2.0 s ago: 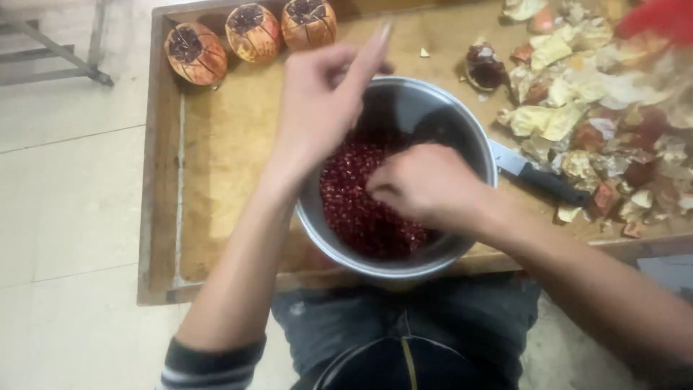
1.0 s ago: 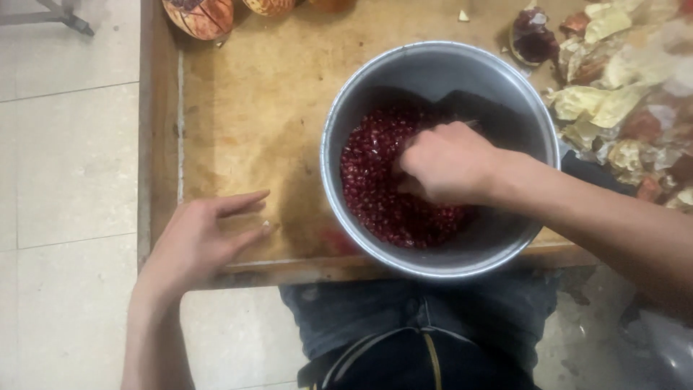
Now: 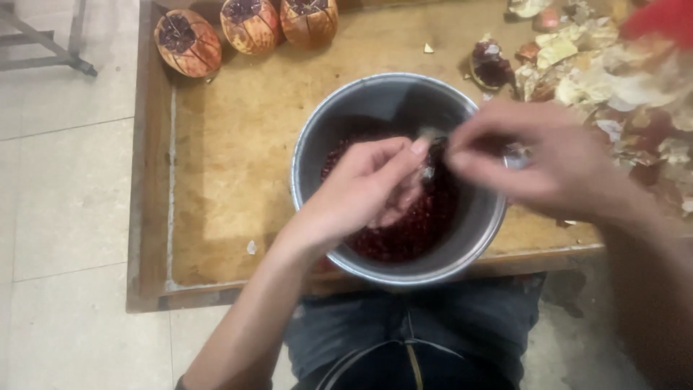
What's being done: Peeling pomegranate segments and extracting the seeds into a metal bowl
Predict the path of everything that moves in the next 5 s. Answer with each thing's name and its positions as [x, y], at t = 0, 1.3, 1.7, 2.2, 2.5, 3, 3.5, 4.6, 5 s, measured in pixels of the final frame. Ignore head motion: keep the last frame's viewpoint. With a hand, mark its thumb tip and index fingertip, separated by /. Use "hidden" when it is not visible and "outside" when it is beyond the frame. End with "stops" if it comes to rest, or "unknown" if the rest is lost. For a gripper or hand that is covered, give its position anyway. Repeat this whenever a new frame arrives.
pomegranate segment with yellow rind: [513, 158] [474, 134] [420, 156] [402, 143] [385, 159] [389, 159] hidden [383, 243] [383, 243]
small pomegranate chunk with white pith: hidden hidden hidden hidden hidden [450, 156] [435, 140] [401, 138] [399, 140]
left hand: [421, 142]/[412, 183] [417, 101]/[418, 109] [398, 109]/[417, 135] [375, 108]/[387, 135] [362, 113]/[379, 154] [363, 107]/[376, 145] [405, 184]/[381, 189] [389, 125]/[395, 119] [384, 122]/[399, 136]
right hand: [465, 160]/[462, 155] [449, 124]/[450, 104] [451, 113]/[427, 132] [407, 122]/[411, 105] [438, 112]/[407, 133] [461, 126]/[429, 143] [423, 167]/[424, 123] [419, 143]/[407, 121] [411, 153]/[409, 122]

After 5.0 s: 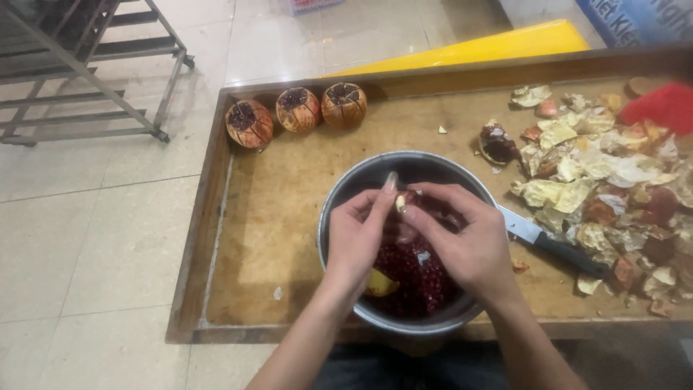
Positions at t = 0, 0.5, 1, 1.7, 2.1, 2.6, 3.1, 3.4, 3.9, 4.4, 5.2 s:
small pomegranate chunk with white pith: [404, 204] [400, 199] [418, 202] [429, 195] [419, 193] [410, 191] [410, 192] [416, 194] [416, 191] [417, 199] [406, 198]
left hand: [392, 189]/[405, 200] [392, 190]/[400, 192] [410, 202]/[412, 183] [424, 214]/[423, 181] [413, 209]/[417, 183] [402, 202]/[410, 185] [405, 203]/[414, 188] [410, 208]/[418, 194] [401, 201]/[404, 177] [411, 208]/[412, 192] [391, 194]/[403, 189]
right hand: [412, 214]/[411, 190] [403, 222]/[408, 189] [424, 204]/[423, 183] [445, 192]/[430, 185] [431, 200]/[429, 178] [444, 190]/[427, 178] [431, 198]/[424, 182] [434, 198]/[427, 189] [422, 209]/[424, 182] [430, 207]/[426, 188] [430, 203]/[417, 188]

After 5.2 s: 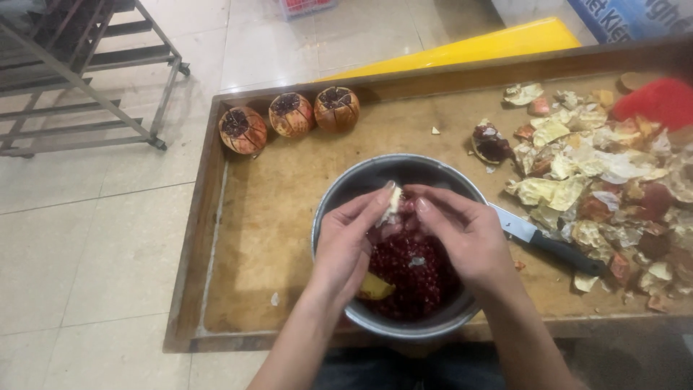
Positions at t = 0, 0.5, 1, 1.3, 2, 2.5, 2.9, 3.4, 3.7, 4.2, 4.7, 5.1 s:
small pomegranate chunk with white pith: [397, 203] [401, 207] [403, 203] [403, 198] [392, 201] [400, 216] [406, 215] [374, 221] [372, 221] [400, 219] [376, 219] [382, 228]
left hand: [382, 198]/[393, 193] [393, 204]/[397, 188] [392, 203]/[402, 191] [389, 199]/[395, 183] [380, 200]/[381, 183] [394, 204]/[405, 207] [396, 207]/[408, 202] [402, 213]/[404, 207] [400, 211]/[404, 207] [392, 203]/[405, 206] [363, 195]/[383, 190] [365, 202]/[390, 193]
right hand: [421, 207]/[408, 191] [406, 217]/[407, 194] [419, 211]/[411, 196] [425, 206]/[414, 192] [416, 213]/[410, 194] [412, 217]/[409, 196] [418, 215]/[417, 192] [410, 226]/[411, 194] [412, 226]/[411, 193] [415, 219]/[413, 195] [429, 208]/[418, 195] [396, 219]/[394, 203]

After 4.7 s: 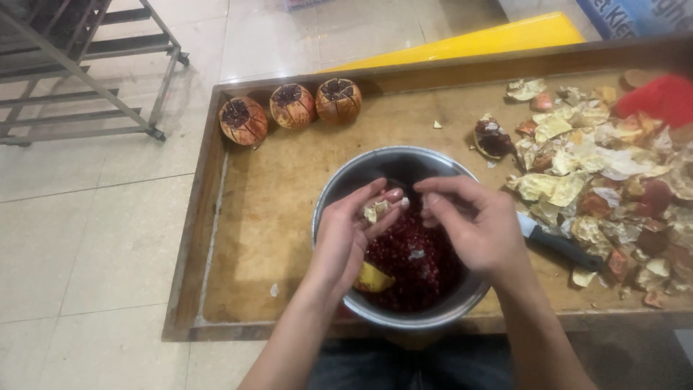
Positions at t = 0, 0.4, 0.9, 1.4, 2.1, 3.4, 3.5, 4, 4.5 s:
small pomegranate chunk with white pith: [378, 209] [384, 218] [380, 221] [376, 224] hidden [618, 164] hidden hidden hidden
left hand: [366, 185]/[386, 180] [367, 192]/[393, 183] [373, 220]/[376, 169] [369, 216]/[364, 163] [390, 216]/[396, 211] [639, 128]/[646, 152] [692, 108]/[680, 136] outside [466, 226]/[475, 223]
right hand: [432, 199]/[421, 186] [399, 209]/[396, 194] [437, 199]/[423, 185] [398, 214]/[398, 201] [418, 218]/[416, 214] outside outside outside [503, 254]/[491, 249]

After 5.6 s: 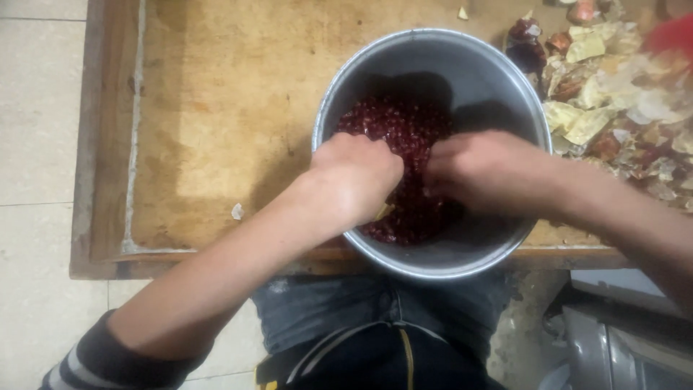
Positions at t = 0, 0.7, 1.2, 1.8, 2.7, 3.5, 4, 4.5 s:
pomegranate segment with yellow rind: [381, 211] [362, 212] [361, 175] [418, 105] [408, 68] [414, 101] [421, 90] [390, 84]
pale yellow strip of peel: hidden hidden hidden hidden hidden [499, 127] [506, 112] [519, 120]
left hand: [370, 198]/[368, 190] [362, 227]/[368, 211] [390, 209]/[382, 183] [505, 37]/[494, 84] outside/[491, 76] outside/[488, 98] outside/[483, 85] [510, 3]/[450, 104]
right hand: [443, 187]/[429, 180] [663, 115]/[649, 108] [587, 140]/[575, 124] [669, 117]/[669, 105] [527, 109]/[508, 82] [524, 122]/[495, 129] [529, 115]/[527, 86] [548, 123]/[531, 111]

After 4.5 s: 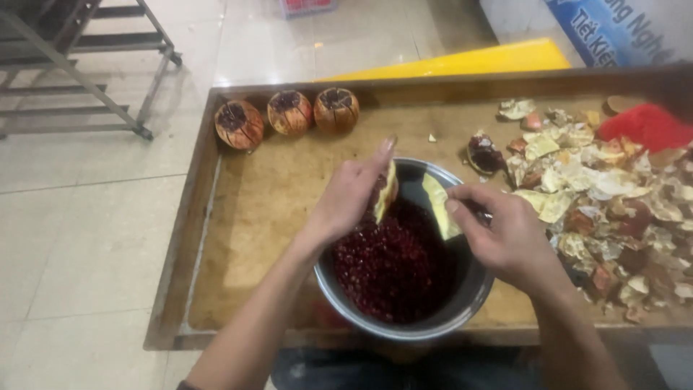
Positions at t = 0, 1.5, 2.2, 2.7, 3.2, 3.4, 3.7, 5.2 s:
pomegranate segment with yellow rind: [383, 192] [409, 200] [397, 187] [406, 200] [408, 193] [413, 195] [407, 206] [397, 198]
left hand: [384, 148]/[384, 201] [426, 229]/[425, 180] [355, 141]/[392, 176] [378, 150]/[394, 179] [370, 142]/[405, 173] [397, 144]/[412, 175] [402, 167]/[409, 185] [390, 179]/[409, 178]
right hand: [455, 206]/[450, 199] [442, 219]/[437, 194] [410, 209]/[414, 177] [431, 186]/[428, 177] [428, 212]/[430, 185] [430, 208]/[431, 178] [439, 212]/[432, 191] [568, 186]/[579, 164]

